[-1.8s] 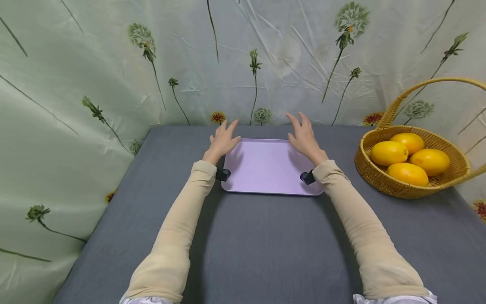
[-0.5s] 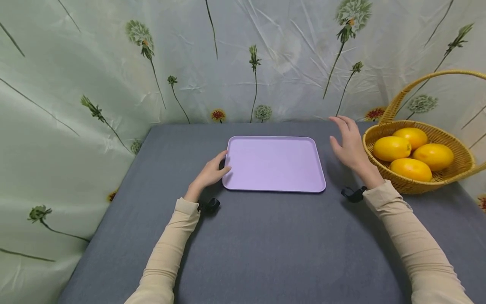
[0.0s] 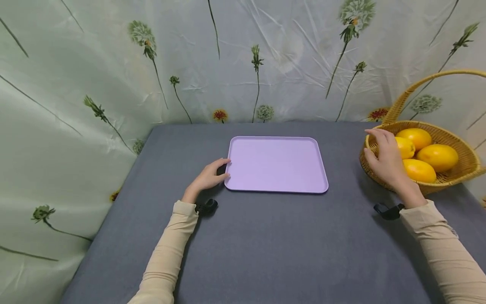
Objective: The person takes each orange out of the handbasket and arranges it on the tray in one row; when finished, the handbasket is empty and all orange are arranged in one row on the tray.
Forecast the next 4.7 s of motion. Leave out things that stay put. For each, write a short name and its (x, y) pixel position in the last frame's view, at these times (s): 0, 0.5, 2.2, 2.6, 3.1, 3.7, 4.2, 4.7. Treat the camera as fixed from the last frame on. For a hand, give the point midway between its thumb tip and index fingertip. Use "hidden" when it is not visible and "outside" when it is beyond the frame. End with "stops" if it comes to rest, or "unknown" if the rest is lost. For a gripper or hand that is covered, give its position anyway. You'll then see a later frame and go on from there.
orange: (419, 171) (419, 171) hidden (403, 168) (402, 162) (402, 156) (394, 148) (367, 142)
right hand: (365, 140) (389, 148) unknown

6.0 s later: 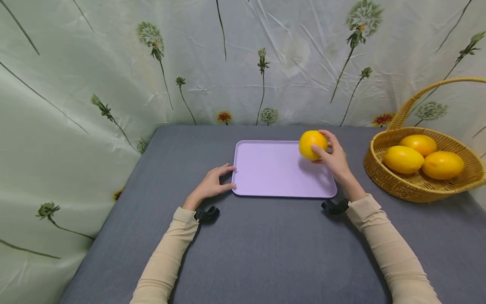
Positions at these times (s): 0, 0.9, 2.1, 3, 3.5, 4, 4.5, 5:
orange: (313, 145) (282, 144) (260, 145) (249, 140) stops
right hand: (315, 137) (283, 136) (261, 135) (250, 133) (246, 133) (247, 134) (256, 134) (269, 134)

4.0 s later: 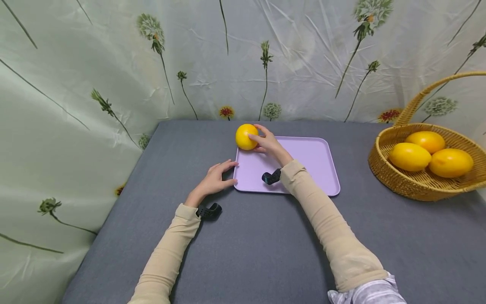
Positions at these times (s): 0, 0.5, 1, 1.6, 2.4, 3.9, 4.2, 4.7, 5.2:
right hand: (250, 130) (258, 130) (272, 130) (289, 131) (321, 129) (411, 132) (427, 140) (435, 150) (422, 150)

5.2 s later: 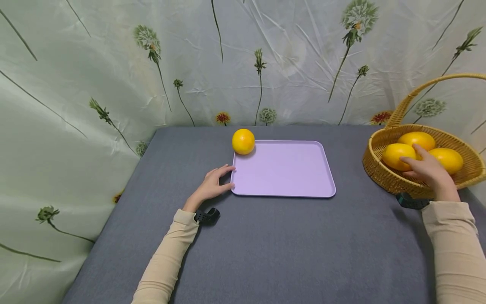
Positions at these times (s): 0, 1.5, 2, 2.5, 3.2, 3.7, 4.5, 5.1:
orange: (400, 156) (393, 154) (394, 149) (393, 147) (390, 144) (384, 140) (356, 139) (334, 137)
right hand: (413, 150) (397, 148) (397, 144) (394, 141) (390, 139) (385, 136) (357, 136) (333, 136)

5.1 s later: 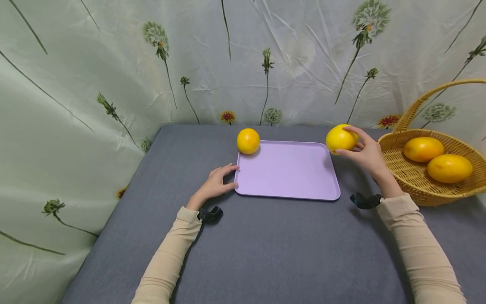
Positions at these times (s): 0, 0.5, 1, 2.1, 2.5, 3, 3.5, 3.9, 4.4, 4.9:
orange: (342, 139) (325, 138) (308, 141) (288, 142) (280, 142) (273, 142) stops
right hand: (340, 138) (323, 138) (306, 141) (288, 140) (279, 140) (273, 139) (272, 140) (276, 138) (291, 138) (310, 139)

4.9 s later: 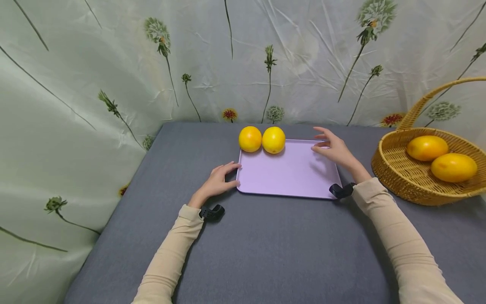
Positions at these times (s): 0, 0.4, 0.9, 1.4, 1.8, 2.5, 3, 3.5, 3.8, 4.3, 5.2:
orange: (454, 167) (454, 167) (454, 167) (454, 167) (454, 167) (454, 167) (452, 168) (445, 168) (443, 168) (439, 168) (431, 156)
right hand: (313, 137) (329, 137) (353, 135) (381, 134) (403, 137) (451, 143) (461, 155) (445, 162) (449, 163) (444, 161) (435, 149)

